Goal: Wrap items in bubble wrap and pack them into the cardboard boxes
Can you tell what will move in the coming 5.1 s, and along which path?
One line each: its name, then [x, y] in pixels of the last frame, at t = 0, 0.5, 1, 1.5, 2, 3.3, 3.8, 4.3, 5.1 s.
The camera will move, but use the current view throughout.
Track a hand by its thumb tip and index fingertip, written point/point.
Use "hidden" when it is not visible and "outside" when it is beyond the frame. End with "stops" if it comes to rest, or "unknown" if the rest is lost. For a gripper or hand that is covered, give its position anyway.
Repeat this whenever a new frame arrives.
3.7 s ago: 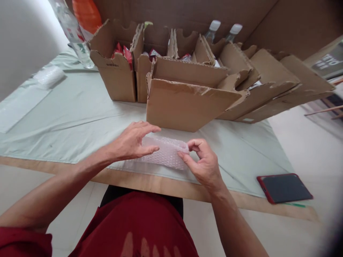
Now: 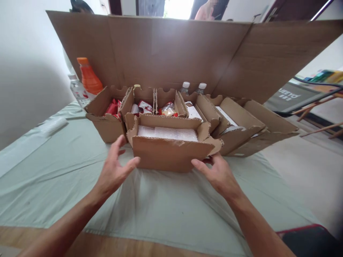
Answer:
long bubble wrap sheet: [167, 133] [123, 170] [140, 164] [24, 149] [82, 108] stops
cardboard box with white packs: [170, 146] [120, 180] [149, 173] [9, 161] [67, 120] [103, 136] stops
left hand: [138, 155]/[126, 134] [79, 206]/[76, 186] [104, 203]/[92, 172] [30, 195]/outside [88, 149]/[70, 131] [119, 200]/[124, 182] [186, 191]/[188, 175] [185, 193]/[188, 176] [188, 181]/[181, 161]

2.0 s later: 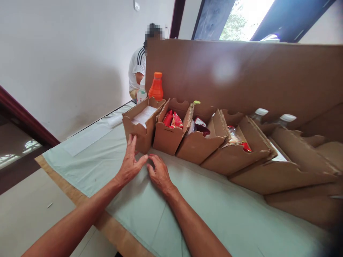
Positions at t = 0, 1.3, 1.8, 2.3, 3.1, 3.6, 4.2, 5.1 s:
flat bubble wrap pouch: hidden hidden hidden hidden outside [215, 239] [212, 232] [212, 238]
left hand: [146, 155]/[136, 135] [160, 218]/[168, 200] [247, 252]/[250, 230] [244, 254]/[252, 232] [265, 245]/[245, 208] [230, 233]/[212, 200] [221, 215]/[202, 191] [222, 218]/[206, 193]
right hand: [148, 165]/[144, 157] outside outside unknown

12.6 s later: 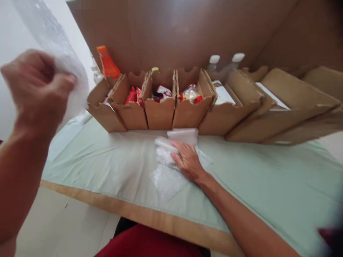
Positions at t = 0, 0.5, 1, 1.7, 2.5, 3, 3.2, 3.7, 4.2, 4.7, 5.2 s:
long bubble wrap sheet: [62, 61] [163, 148] [167, 142] [170, 142] [86, 143] [77, 114] [84, 120] stops
flat bubble wrap pouch: [171, 178] [171, 178] [171, 178] [171, 178] [177, 173] [179, 170] [181, 170] [170, 168] [134, 171] [65, 144] [68, 140]
small folded bubble wrap piece: [167, 160] [175, 167] [177, 166] [178, 157] [64, 153] [80, 119] [91, 128] [91, 128] [91, 128] hidden hidden
small folded bubble wrap piece: [167, 152] [184, 158] [183, 156] [180, 154] [64, 148] [80, 116] [90, 124] [90, 124] [90, 124] hidden hidden
small folded bubble wrap piece: [183, 136] [183, 136] [183, 136] [185, 139] [77, 140] [79, 109] [90, 118] [90, 118] [90, 118] hidden hidden
small folded bubble wrap piece: [165, 144] [183, 145] [184, 144] [181, 148] [71, 145] [80, 114] [90, 121] [90, 121] [90, 121] hidden hidden
left hand: [80, 80]/[81, 76] [165, 175]/[164, 140] [176, 174]/[177, 138] [171, 156]/[176, 145] [75, 152]/[69, 144] [83, 122]/[73, 111] [93, 131]/[84, 116] [95, 140]/[88, 124] [135, 167]/[141, 165] [70, 137]/[64, 133] [118, 154]/[118, 141]
right hand: [172, 153]/[169, 144] [204, 150]/[204, 137] [191, 164]/[196, 139] [183, 162]/[176, 147] [186, 159]/[186, 149] [188, 158]/[189, 149] [189, 157]/[192, 147] [186, 156]/[188, 152] [165, 165]/[169, 139] [176, 160]/[178, 151] [175, 163]/[172, 159]

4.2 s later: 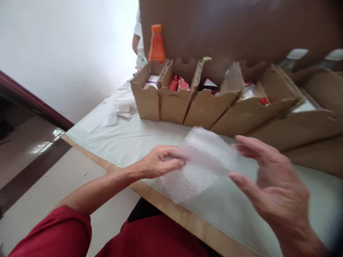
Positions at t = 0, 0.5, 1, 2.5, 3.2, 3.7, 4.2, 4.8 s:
cardboard box with red and pink snack packets: outside outside outside outside outside outside outside [287, 153]
flat bubble wrap pouch: [196, 164] [105, 121] stops
left hand: [183, 160]/[185, 159] [108, 115]/[103, 110] [152, 142]/[154, 129] [198, 168]/[194, 154] [203, 169]/[204, 154] [235, 196]/[251, 176] [259, 196]/[258, 176] [226, 169]/[223, 148]
right hand: [226, 167]/[238, 139] [215, 163]/[216, 155] [212, 167]/[207, 161] outside unknown

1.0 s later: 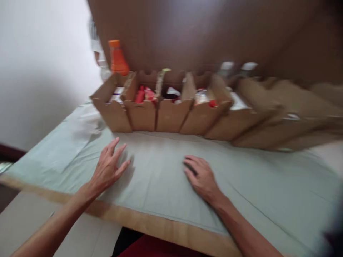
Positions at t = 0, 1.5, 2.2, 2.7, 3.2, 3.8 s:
cardboard box with red and pink snack packets: [316, 114] outside [286, 172] [278, 173] [289, 171] [237, 144]
left hand: [126, 157]/[127, 143] [176, 173]/[171, 160] [180, 175]/[178, 159] [210, 192]/[217, 171] [226, 188]/[222, 169] [198, 169]/[193, 149]
right hand: [187, 169]/[183, 164] outside outside outside/[328, 165] unknown

